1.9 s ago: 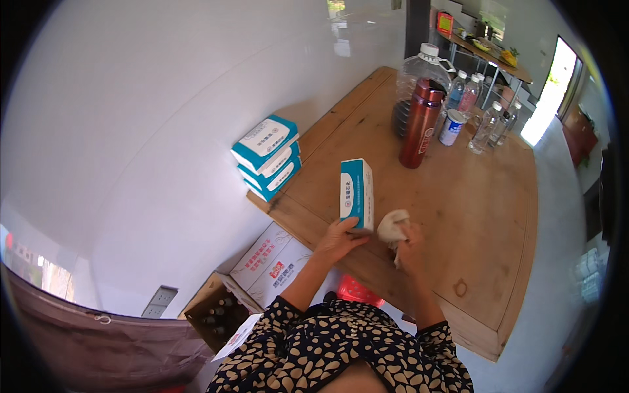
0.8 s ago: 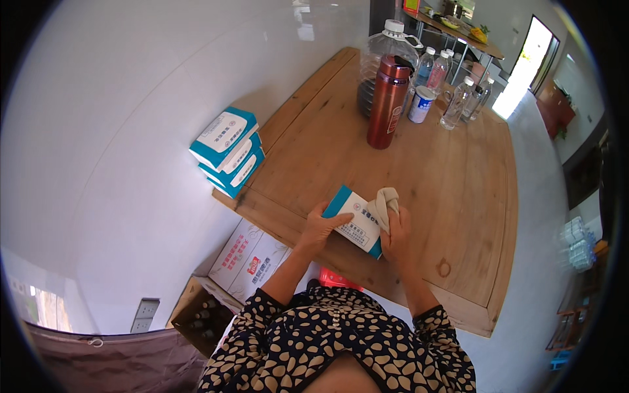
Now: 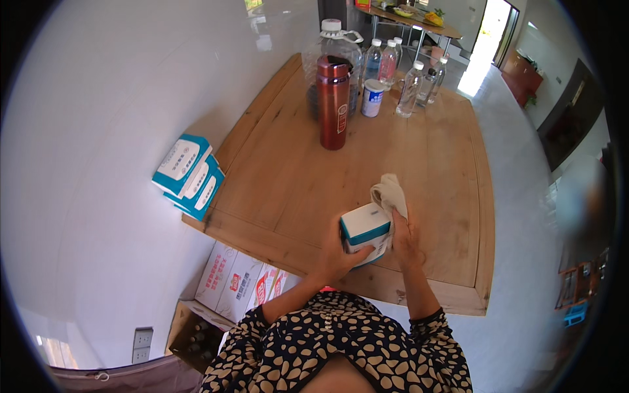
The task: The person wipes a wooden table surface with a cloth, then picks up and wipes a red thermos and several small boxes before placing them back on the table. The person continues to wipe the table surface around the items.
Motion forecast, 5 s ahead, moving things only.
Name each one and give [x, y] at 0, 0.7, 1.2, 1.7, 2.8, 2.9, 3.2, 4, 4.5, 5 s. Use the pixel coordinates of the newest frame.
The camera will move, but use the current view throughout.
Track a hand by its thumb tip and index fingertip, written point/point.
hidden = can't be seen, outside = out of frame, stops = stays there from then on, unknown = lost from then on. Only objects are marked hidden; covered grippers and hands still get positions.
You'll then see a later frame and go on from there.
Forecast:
beige cloth: [389, 195] [404, 233] [406, 235] [412, 234] [351, 227] [328, 234] [322, 194] [340, 187] [340, 224] [345, 225]
teal and white tissue pack: [366, 232] [374, 183] [388, 174] stops
teal and white tissue pack: [182, 164] [182, 164] [182, 164] [184, 160] [323, 226] [325, 225] [323, 232] [322, 228] [319, 215] [322, 222]
left hand: [372, 249]/[352, 214] [372, 171]/[366, 172] [344, 159]/[330, 150] [196, 177]/[166, 174] [325, 257]/[289, 225] [324, 255]/[290, 225] [328, 256]/[298, 226] [328, 253]/[294, 224] [314, 243]/[294, 224] [326, 233]/[312, 215]
right hand: [393, 209]/[388, 199] [405, 247]/[406, 234] [407, 251]/[408, 235] [410, 256]/[413, 234] [355, 249]/[357, 236] [337, 251]/[338, 238] [326, 208]/[323, 195] [340, 202]/[346, 186] [328, 237]/[336, 220] [340, 233]/[337, 220]

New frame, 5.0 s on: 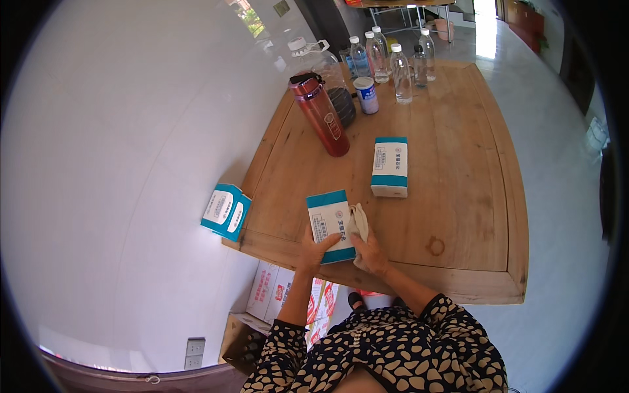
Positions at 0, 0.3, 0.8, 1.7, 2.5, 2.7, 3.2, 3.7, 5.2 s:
beige cloth: [359, 225] [352, 192] [339, 195] [317, 234] [287, 211] [304, 230] [303, 236] [287, 233] [306, 254]
teal and white tissue pack: [331, 226] [336, 230] [329, 233] [283, 224] [295, 257] [277, 247] [291, 218] [281, 230] [287, 237]
left hand: [339, 235]/[328, 221] [347, 250]/[323, 228] [342, 248]/[319, 231] [287, 240]/[275, 226] [277, 245]/[288, 230] [261, 236]/[275, 223] [280, 218]/[307, 207] [272, 225]/[291, 211] [292, 243]/[305, 231]
right hand: [353, 234]/[352, 222] [350, 211]/[343, 197] [338, 205]/[336, 193] [304, 254]/[314, 225] [283, 230]/[284, 219] [298, 242]/[298, 224] [297, 262]/[300, 232] [290, 252]/[282, 221] [310, 275]/[307, 250]

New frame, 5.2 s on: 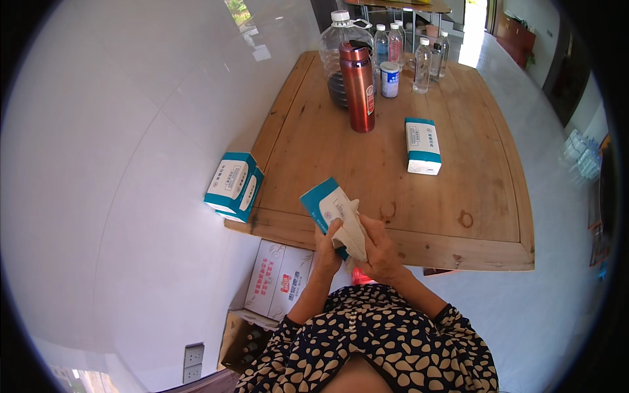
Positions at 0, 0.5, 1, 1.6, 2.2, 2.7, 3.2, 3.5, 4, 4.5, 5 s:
beige cloth: [350, 230] [351, 187] [373, 220] [445, 213] [436, 222] [448, 217] [451, 213] [451, 212] [450, 205] [372, 191] [349, 212]
teal and white tissue pack: [328, 210] [343, 234] [328, 218] [403, 145] [421, 135] [427, 132] stops
teal and white tissue pack: [230, 181] [230, 181] [230, 181] [230, 181] [230, 181] [230, 181] [236, 176] [237, 172] [372, 210] [378, 222] [390, 211]
left hand: [328, 219]/[337, 207] [332, 237]/[339, 219] [317, 217]/[318, 207] [393, 146]/[388, 146] [407, 128]/[397, 132] [254, 178]/[225, 181] [248, 194]/[216, 203] [253, 188]/[213, 189] [370, 241]/[334, 212] [379, 246]/[344, 213] [382, 245]/[332, 211]
right hand: [354, 254]/[354, 224] [340, 200]/[339, 191] [367, 225]/[359, 226] [437, 225]/[445, 211] [430, 237]/[442, 219] [446, 226]/[453, 211] [448, 222]/[454, 208] [447, 221]/[454, 208] [437, 214]/[447, 199] [373, 200]/[380, 187] [348, 225]/[352, 208]

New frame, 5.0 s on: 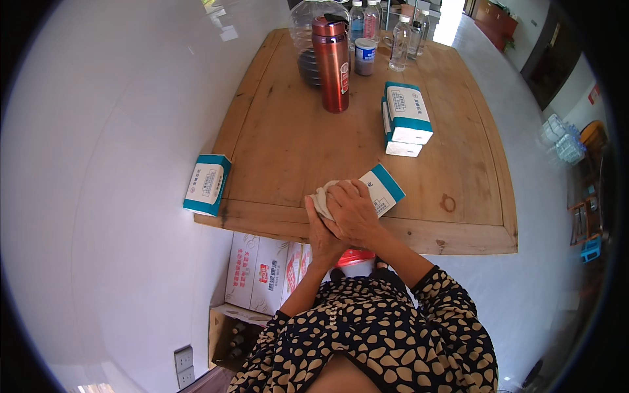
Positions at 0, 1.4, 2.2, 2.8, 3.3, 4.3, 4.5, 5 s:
beige cloth: [325, 199] [323, 185] [386, 172] [363, 194] [348, 148] [386, 167] [349, 191] [372, 201]
teal and white tissue pack: [370, 196] [365, 199] [362, 202] [337, 180] [328, 193] [343, 188] [335, 211] [318, 198]
left hand: [362, 232]/[307, 199] [359, 229]/[326, 199] [350, 198]/[340, 196] [327, 182]/[339, 180] [311, 196]/[329, 189] [328, 197]/[296, 179] [344, 224]/[327, 182] [328, 209]/[305, 185]
right hand: [325, 213]/[328, 195] [326, 188]/[335, 187] [383, 181]/[390, 167] [359, 211]/[362, 188] [342, 166]/[341, 154] [361, 189]/[372, 167] [343, 214]/[351, 182] [366, 211]/[368, 193]

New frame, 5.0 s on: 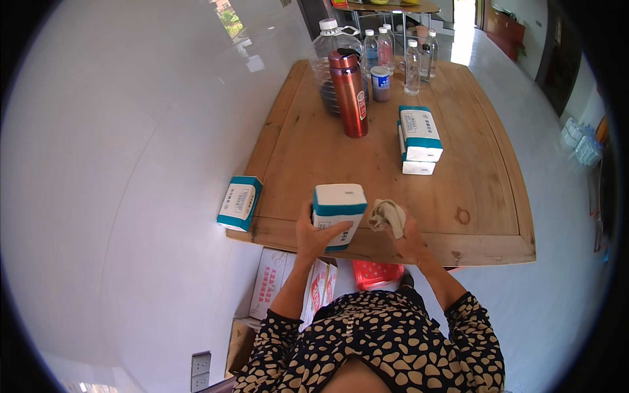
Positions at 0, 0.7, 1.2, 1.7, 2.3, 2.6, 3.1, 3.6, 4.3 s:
beige cloth: [387, 216] [341, 205] [340, 206] [353, 217] [347, 219] [361, 239] [342, 199] [371, 192] [358, 202]
teal and white tissue pack: [338, 214] [315, 219] [338, 233] [324, 216] [323, 206] [314, 211] [347, 238] [358, 238] [367, 249]
left hand: [347, 224]/[326, 204] [288, 212]/[311, 200] [306, 215]/[337, 198] [294, 208]/[322, 195] [298, 203]/[326, 191] [285, 207]/[308, 197] [333, 223]/[344, 216] [323, 228]/[356, 219] [357, 241]/[364, 221]
right hand: [382, 226]/[383, 209] [343, 223]/[337, 205] [353, 218]/[341, 195] [356, 211]/[342, 209] [343, 243]/[344, 222] [365, 257]/[365, 237] [345, 223]/[344, 189] [373, 193]/[362, 190] [360, 213]/[353, 199]

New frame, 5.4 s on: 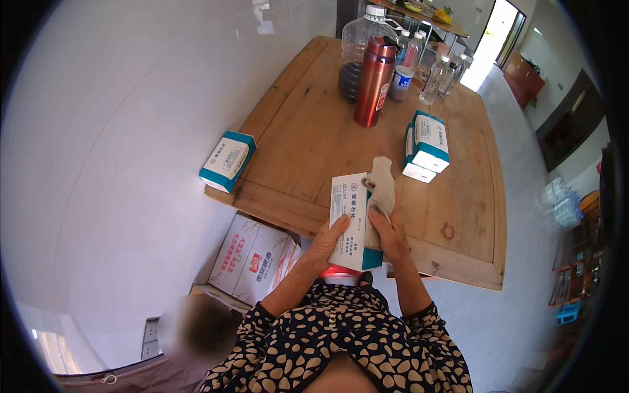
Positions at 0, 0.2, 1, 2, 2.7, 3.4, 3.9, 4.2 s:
beige cloth: [380, 192] [363, 202] [335, 193] [354, 213] [352, 168] [380, 183] [394, 198] [375, 192]
teal and white tissue pack: [354, 222] [336, 203] [322, 190] [345, 199] [347, 203] [355, 210] [334, 205] [343, 211]
left hand: [346, 214]/[354, 212] [329, 199]/[339, 197] [302, 201]/[317, 194] [319, 191]/[328, 191] [343, 209]/[335, 194] [358, 230]/[339, 198] [344, 225]/[324, 197] [347, 232]/[336, 204]
right hand: [371, 212]/[376, 185] [359, 222]/[368, 185] [329, 236]/[329, 213] [348, 238]/[350, 214] [356, 186]/[361, 171] [381, 195]/[379, 178] [409, 201]/[402, 187] [378, 194]/[363, 187]

